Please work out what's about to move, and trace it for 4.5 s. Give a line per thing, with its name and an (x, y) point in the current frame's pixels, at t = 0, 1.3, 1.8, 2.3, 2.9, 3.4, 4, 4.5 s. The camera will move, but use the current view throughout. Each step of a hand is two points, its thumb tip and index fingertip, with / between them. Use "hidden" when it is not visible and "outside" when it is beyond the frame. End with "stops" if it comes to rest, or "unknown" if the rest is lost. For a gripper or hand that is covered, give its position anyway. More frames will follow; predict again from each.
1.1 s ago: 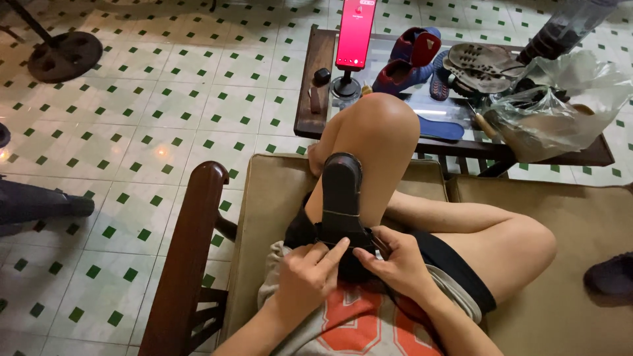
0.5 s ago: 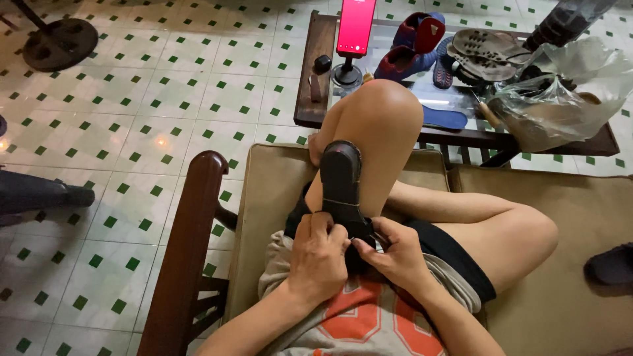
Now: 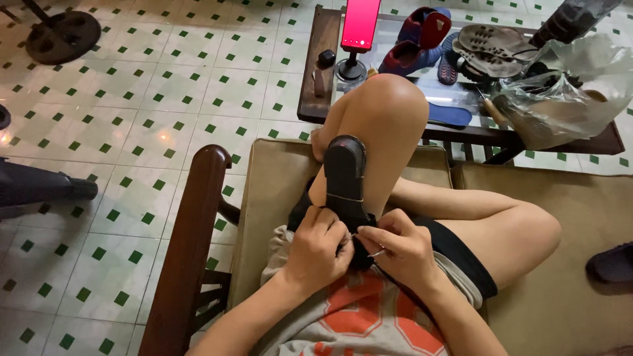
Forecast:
black thread: hidden hidden hidden hidden hidden hidden (280, 270) (301, 303)
metal sewing needle: (376, 254) (378, 243) (378, 245) (380, 246) (383, 247) (387, 248) (391, 243) (391, 241)
left hand: (345, 234)/(338, 243) (347, 239)/(348, 229) (351, 236)/(352, 236) (354, 240)/(355, 233) (347, 247)/(347, 243) (342, 250)/(340, 245) (202, 331)/(153, 335) (230, 353)/outside
right hand: (362, 231)/(360, 228) (362, 240)/(361, 235) (361, 242)/(362, 239) (362, 248)/(364, 246) (364, 250)/(367, 248) (364, 250)/(366, 249) (368, 246)/(369, 245) (369, 244)/(369, 244)

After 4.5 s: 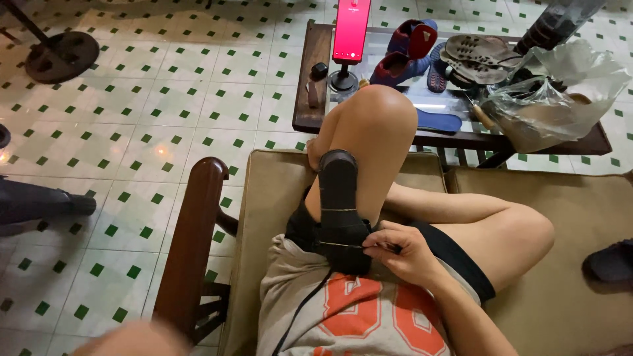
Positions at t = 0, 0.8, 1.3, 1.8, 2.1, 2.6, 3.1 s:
black sandal: (340, 212) (339, 211) (340, 211) (330, 211) (332, 212) (372, 212) (368, 218)
black thread: (300, 308) hidden hidden hidden hidden (293, 294) hidden
left hand: outside (339, 251)/(339, 255) (356, 270)/(353, 274) (357, 285)/(353, 287) (356, 291)/(351, 295) (363, 277)/(367, 258) (350, 293)/(355, 276)
right hand: (365, 249)/(365, 248) (364, 248)/(365, 247) (364, 249)/(363, 245) (365, 238)/(366, 227) (355, 232)/(371, 239) (395, 233)/(393, 231) (389, 242)/(389, 240)

